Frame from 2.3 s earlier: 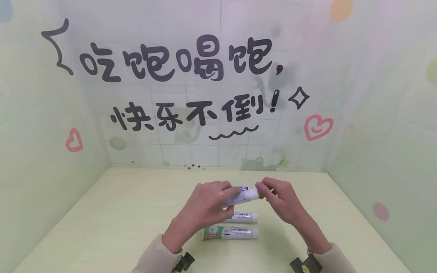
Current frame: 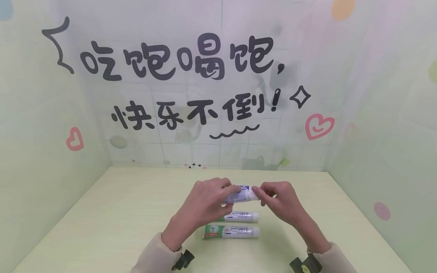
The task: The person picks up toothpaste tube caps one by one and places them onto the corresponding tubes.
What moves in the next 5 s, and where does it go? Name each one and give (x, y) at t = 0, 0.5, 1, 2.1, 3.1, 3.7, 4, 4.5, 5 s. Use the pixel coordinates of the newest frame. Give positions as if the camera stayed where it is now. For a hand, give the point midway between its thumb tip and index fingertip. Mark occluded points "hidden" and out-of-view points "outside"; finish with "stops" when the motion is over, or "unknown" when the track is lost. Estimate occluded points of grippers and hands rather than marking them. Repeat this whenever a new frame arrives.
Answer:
wide white toothpaste cap: (254, 193) (255, 196) (253, 195) (255, 195) (254, 192) (253, 194) (256, 190) (258, 187) (260, 184)

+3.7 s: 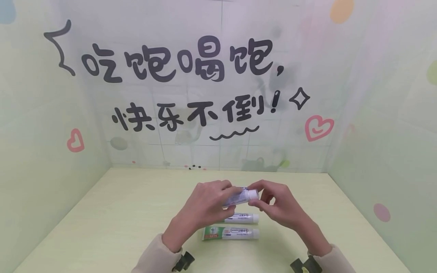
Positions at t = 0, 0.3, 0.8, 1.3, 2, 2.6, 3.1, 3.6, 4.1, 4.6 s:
wide white toothpaste cap: (253, 195) (256, 191) (258, 188) (260, 185) (257, 190) (253, 203) stops
left hand: (232, 199) (234, 195) (229, 194) (229, 191) (228, 193) (227, 205) (227, 206) (228, 198) (230, 190) (233, 191)
right hand: (244, 197) (246, 193) (248, 190) (251, 188) (247, 192) (245, 205) (245, 207) (252, 195) (268, 190) (272, 196)

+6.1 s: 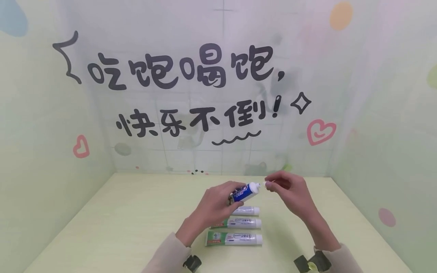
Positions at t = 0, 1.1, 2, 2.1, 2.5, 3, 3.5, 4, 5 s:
small white toothpaste cap: (267, 184) (260, 193) stops
right hand: (260, 182) (253, 192) (255, 190) (255, 189) (256, 189) (255, 188) (256, 192) stops

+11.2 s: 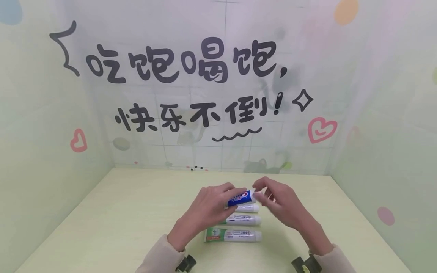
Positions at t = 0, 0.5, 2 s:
left hand: (236, 198) (234, 196) (225, 195)

